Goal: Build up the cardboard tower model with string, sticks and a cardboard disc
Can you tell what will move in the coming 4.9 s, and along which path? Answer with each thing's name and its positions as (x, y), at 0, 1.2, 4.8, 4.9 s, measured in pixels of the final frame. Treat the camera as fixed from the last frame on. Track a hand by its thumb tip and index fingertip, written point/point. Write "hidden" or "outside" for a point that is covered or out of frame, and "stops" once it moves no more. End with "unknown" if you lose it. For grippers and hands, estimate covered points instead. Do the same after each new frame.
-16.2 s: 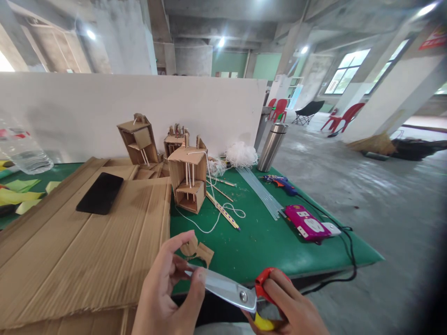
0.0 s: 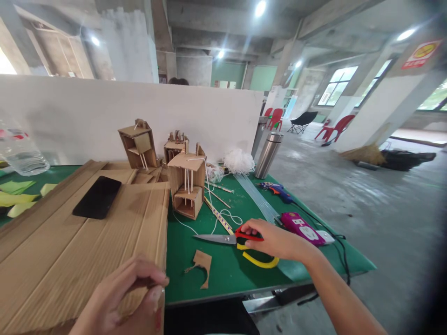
small cardboard disc: hidden (201, 230) (196, 219) (196, 218)
thin wooden stick: (220, 199) (223, 200) (212, 242) (212, 241)
left hand: (163, 281)/(167, 283) (202, 229)/(200, 231) (194, 221)/(201, 219) (195, 219)/(201, 218)
right hand: (245, 242)/(242, 235) (230, 210)/(232, 208) unknown

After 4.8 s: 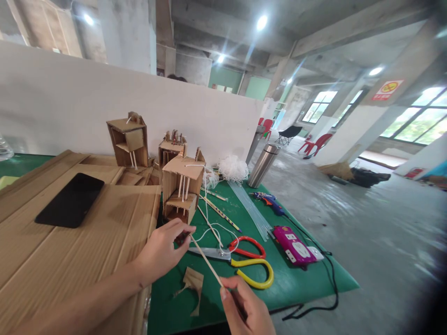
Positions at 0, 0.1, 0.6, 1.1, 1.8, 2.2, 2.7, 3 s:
small cardboard disc: (191, 233) (191, 232) (194, 229) (196, 231) (202, 243) (199, 250) stops
thin wooden stick: (208, 262) (208, 262) (208, 258) (212, 258) (217, 270) (214, 272) (219, 267) (221, 260)
left hand: (188, 235)/(196, 233) (189, 234)/(196, 232) (192, 231)/(195, 229) (193, 234)/(196, 232) (197, 246)/(205, 241) (196, 240)/(199, 244) (201, 248)/(203, 252) (201, 251)/(201, 256)

